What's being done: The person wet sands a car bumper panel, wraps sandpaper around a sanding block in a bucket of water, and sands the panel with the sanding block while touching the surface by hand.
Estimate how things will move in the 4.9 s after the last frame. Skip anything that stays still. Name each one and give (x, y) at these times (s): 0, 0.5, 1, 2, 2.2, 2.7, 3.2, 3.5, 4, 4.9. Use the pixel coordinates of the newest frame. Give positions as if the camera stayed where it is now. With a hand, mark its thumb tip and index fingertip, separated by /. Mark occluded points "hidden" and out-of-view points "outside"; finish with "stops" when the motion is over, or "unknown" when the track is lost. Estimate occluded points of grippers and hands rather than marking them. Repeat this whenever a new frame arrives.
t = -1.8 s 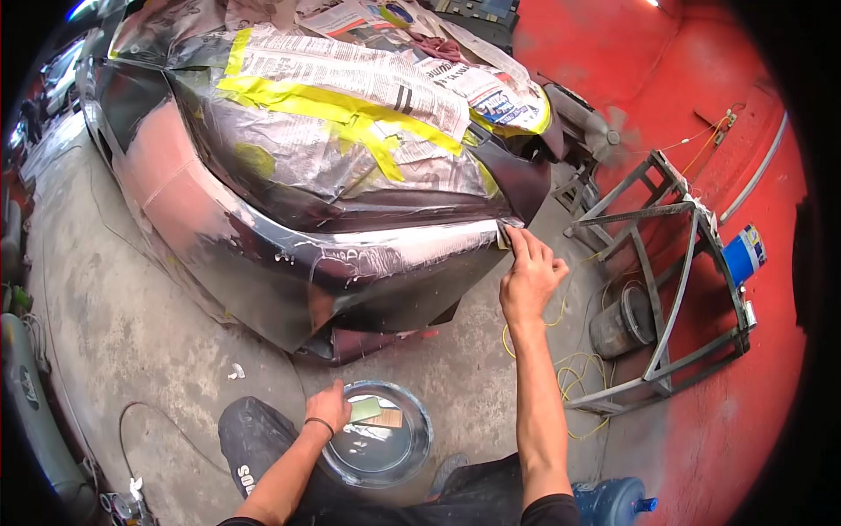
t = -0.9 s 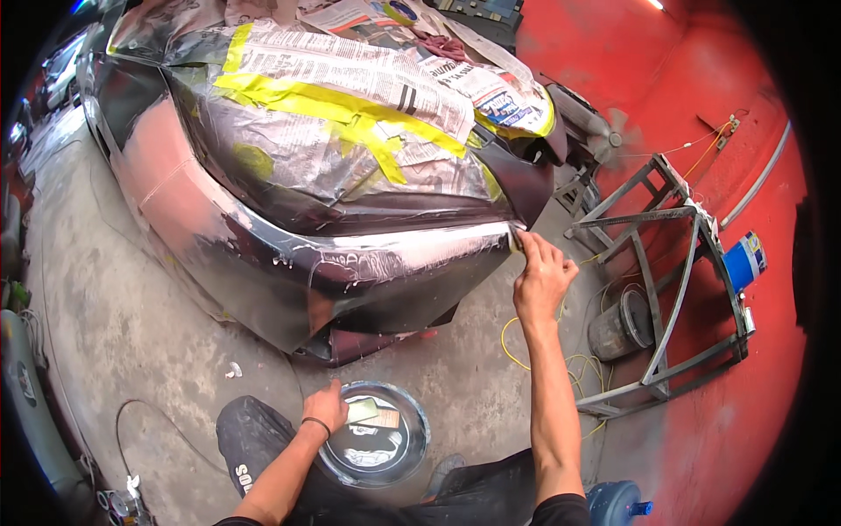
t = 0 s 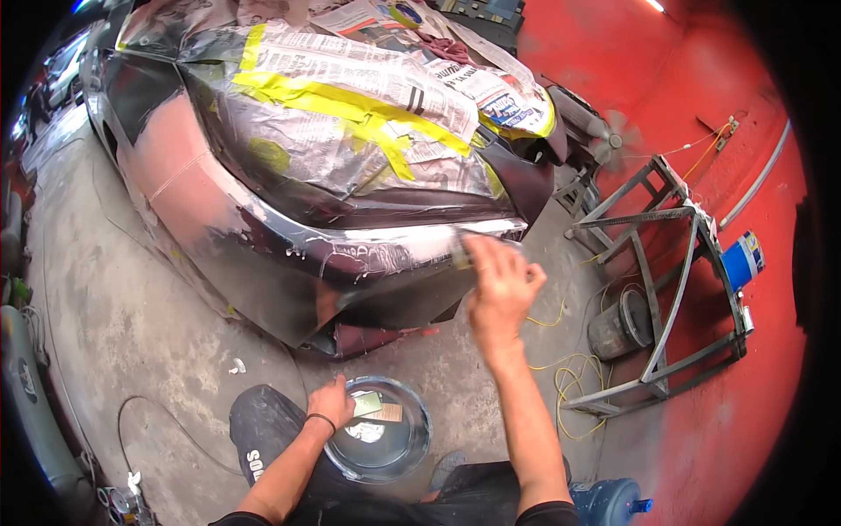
dark sandpaper sheet with yellow backing: (464, 250) (526, 352) (525, 389) (529, 385) (523, 381) (535, 372) (487, 352) (473, 327) (479, 334) (486, 458)
left hand: (347, 397)/(340, 382) (377, 429)/(379, 418) (367, 427)/(365, 422) (483, 255)/(515, 225) (492, 264)/(518, 227) (415, 312)/(435, 250) (366, 426)/(362, 422) (377, 425)/(371, 421) (472, 271)/(500, 244) (411, 406)/(432, 372)
right hand: (490, 274)/(476, 235) (539, 377)/(533, 346) (537, 412)/(535, 385) (541, 409)/(541, 382) (537, 406)/(537, 377) (543, 393)/(540, 372) (492, 371)/(493, 347) (475, 347)/(476, 327) (479, 353)/(482, 336) (488, 445)/(502, 434)

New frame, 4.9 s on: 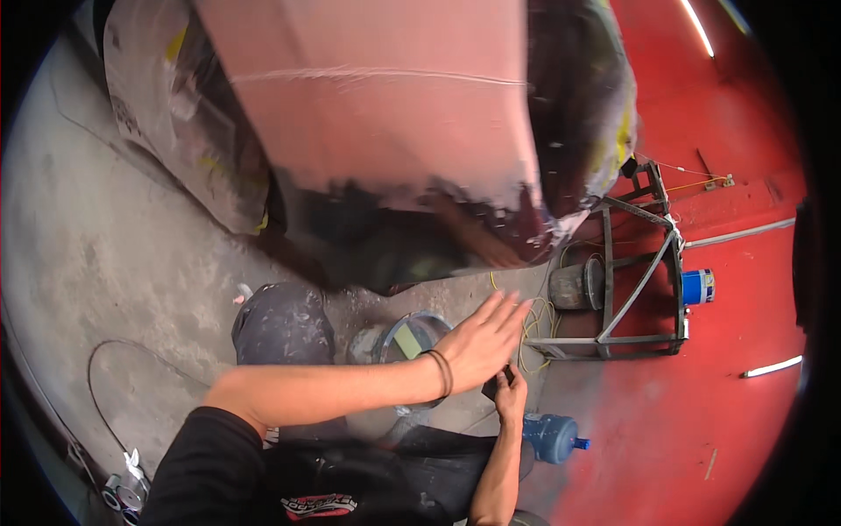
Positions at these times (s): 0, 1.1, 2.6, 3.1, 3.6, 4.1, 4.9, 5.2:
dark sandpaper sheet with yellow backing: (494, 384) hidden (541, 238) (566, 227) (537, 240) (546, 230) (568, 229) (573, 229)
left hand: (499, 352)/(517, 322) (410, 358)/(406, 348) (377, 361)/(362, 355) (373, 363)/(361, 358) (373, 363)/(361, 360) (375, 363)/(364, 358) (377, 365)/(368, 360) (383, 367)/(372, 363)
right hand: (498, 373)/(505, 363) (433, 374)/(432, 363) (542, 255)/(550, 233) (558, 251)/(560, 225) (549, 253)/(551, 230) (553, 249)/(560, 224) (558, 252)/(564, 224) (566, 252)/(572, 223)

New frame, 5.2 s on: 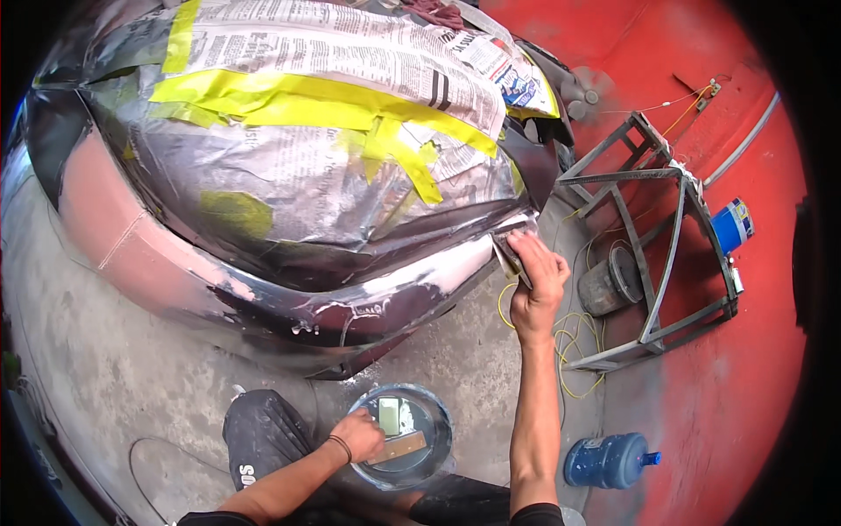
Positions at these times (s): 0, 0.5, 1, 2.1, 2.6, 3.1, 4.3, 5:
dark sandpaper sheet with yellow backing: (513, 250) (436, 293) (419, 326) (419, 453) (422, 440) (426, 404) (396, 401) (354, 443)
flat grey sanding block: hidden hidden hidden hidden (449, 460) (433, 420) (453, 323) (451, 273)
left hand: (378, 444)/(367, 441) (372, 443)/(363, 440) (374, 443)/(363, 438) (415, 446)/(423, 437) (416, 418)/(429, 424) (430, 426)/(421, 396) (364, 412)/(368, 396) (347, 448)/(335, 436)
right hand: (519, 281)/(502, 246) (478, 305)/(449, 276) (463, 352)/(431, 315) (405, 480)/(424, 456) (459, 458)/(450, 451) (434, 436)/(434, 409) (469, 318)/(465, 316) (442, 250)/(445, 244)

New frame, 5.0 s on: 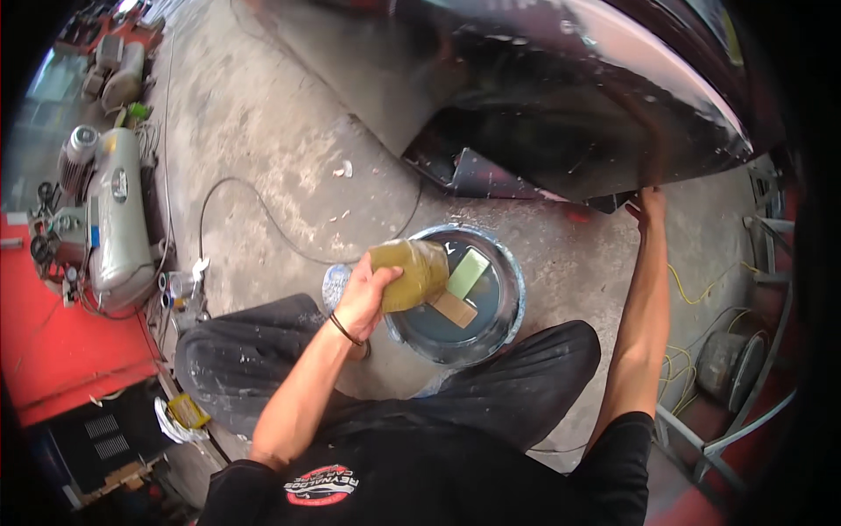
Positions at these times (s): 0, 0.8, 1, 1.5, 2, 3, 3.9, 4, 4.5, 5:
dark sandpaper sheet with yellow backing: (410, 272) hidden hidden hidden hidden (390, 242) (428, 242) (438, 244) (464, 302) (459, 286)
folded grey sandpaper with yellow backing: hidden hidden hidden (493, 249) (488, 272) hidden (494, 264) stops
left hand: (398, 271)/(399, 252) (399, 347)/(425, 328) (412, 361)/(429, 334) (403, 320)/(413, 298) (435, 290)/(435, 274) (364, 286)/(362, 262) (400, 279)/(402, 261) (410, 281)/(413, 259) (434, 297)/(461, 250) (454, 296)/(457, 283)
right hand: (639, 173)/(644, 173) (471, 266)/(470, 258) (466, 272)/(469, 264) (486, 272)/(482, 251) (491, 285)/(492, 271) (465, 284)/(476, 273) (482, 277)/(489, 274) (483, 276)/(490, 276) (490, 280)/(494, 277) (485, 281)/(483, 276)

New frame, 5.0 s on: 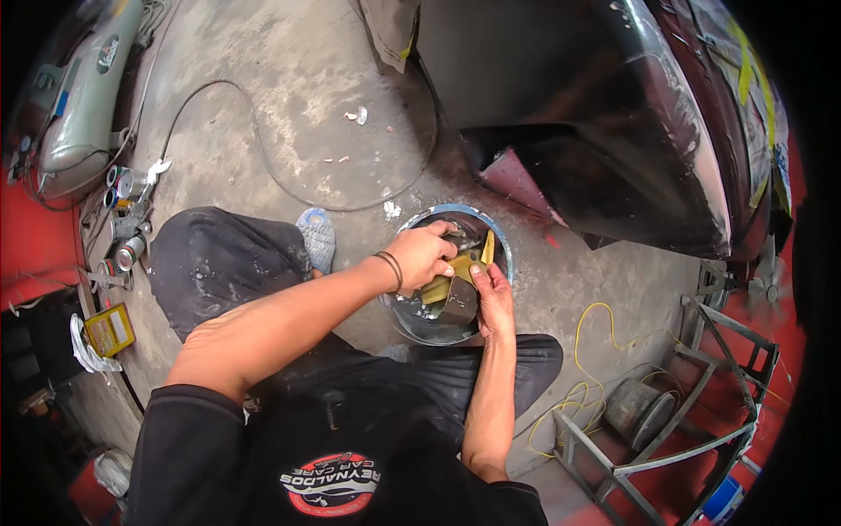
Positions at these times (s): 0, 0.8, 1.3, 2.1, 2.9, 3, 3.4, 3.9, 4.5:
dark sandpaper sheet with yellow backing: (455, 263) (451, 258) (453, 267) (445, 247) (436, 276) (452, 272) (484, 258) (464, 272) (487, 267)
folded grey sandpaper with yellow backing: (488, 249) (490, 251) (486, 251) (490, 273) (460, 217) (462, 219) (469, 248) (458, 240) hidden
left hand: (447, 272)/(452, 260) (448, 270)/(433, 259) (441, 284)/(424, 278) (438, 256)/(432, 246) (448, 232)/(436, 227) (448, 234)/(436, 230) (466, 271)/(453, 252) (453, 259)/(454, 255) (500, 290)/(488, 261)
right hand: (476, 266)/(472, 261) (485, 268)/(475, 269) (480, 264)/(473, 269) (514, 270)/(503, 285) (444, 272)/(454, 267) (454, 275)/(462, 270) (471, 271)/(476, 266) (478, 270)/(476, 266) (502, 272)/(496, 263)

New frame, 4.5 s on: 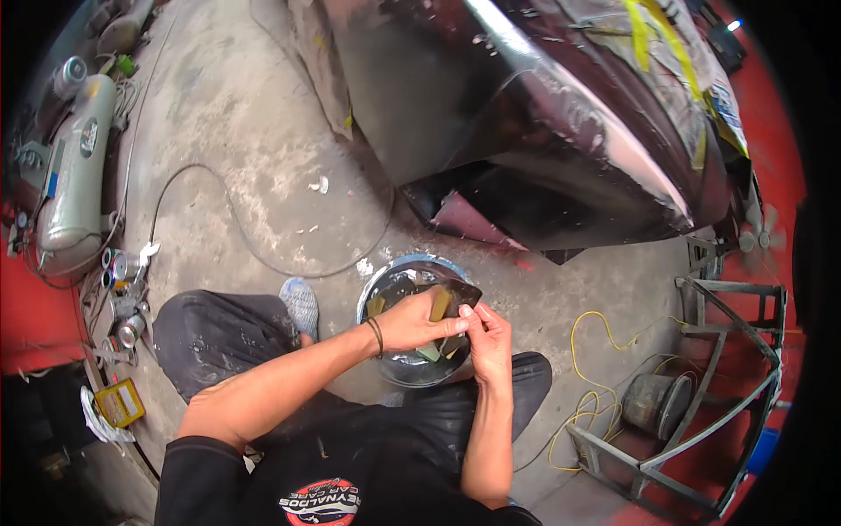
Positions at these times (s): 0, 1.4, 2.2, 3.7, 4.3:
dark sandpaper sheet with yellow backing: (452, 305) (483, 297) (471, 303) (469, 286) (465, 283)
left hand: (465, 323)/(454, 299) (478, 300)/(473, 275) (464, 303)/(457, 292) (457, 283)/(445, 283) (467, 272)/(447, 282)
right hand: (466, 307)/(461, 300) (514, 297)/(525, 275) (505, 284)/(506, 270) (482, 270)/(473, 264) (497, 253)/(480, 255)

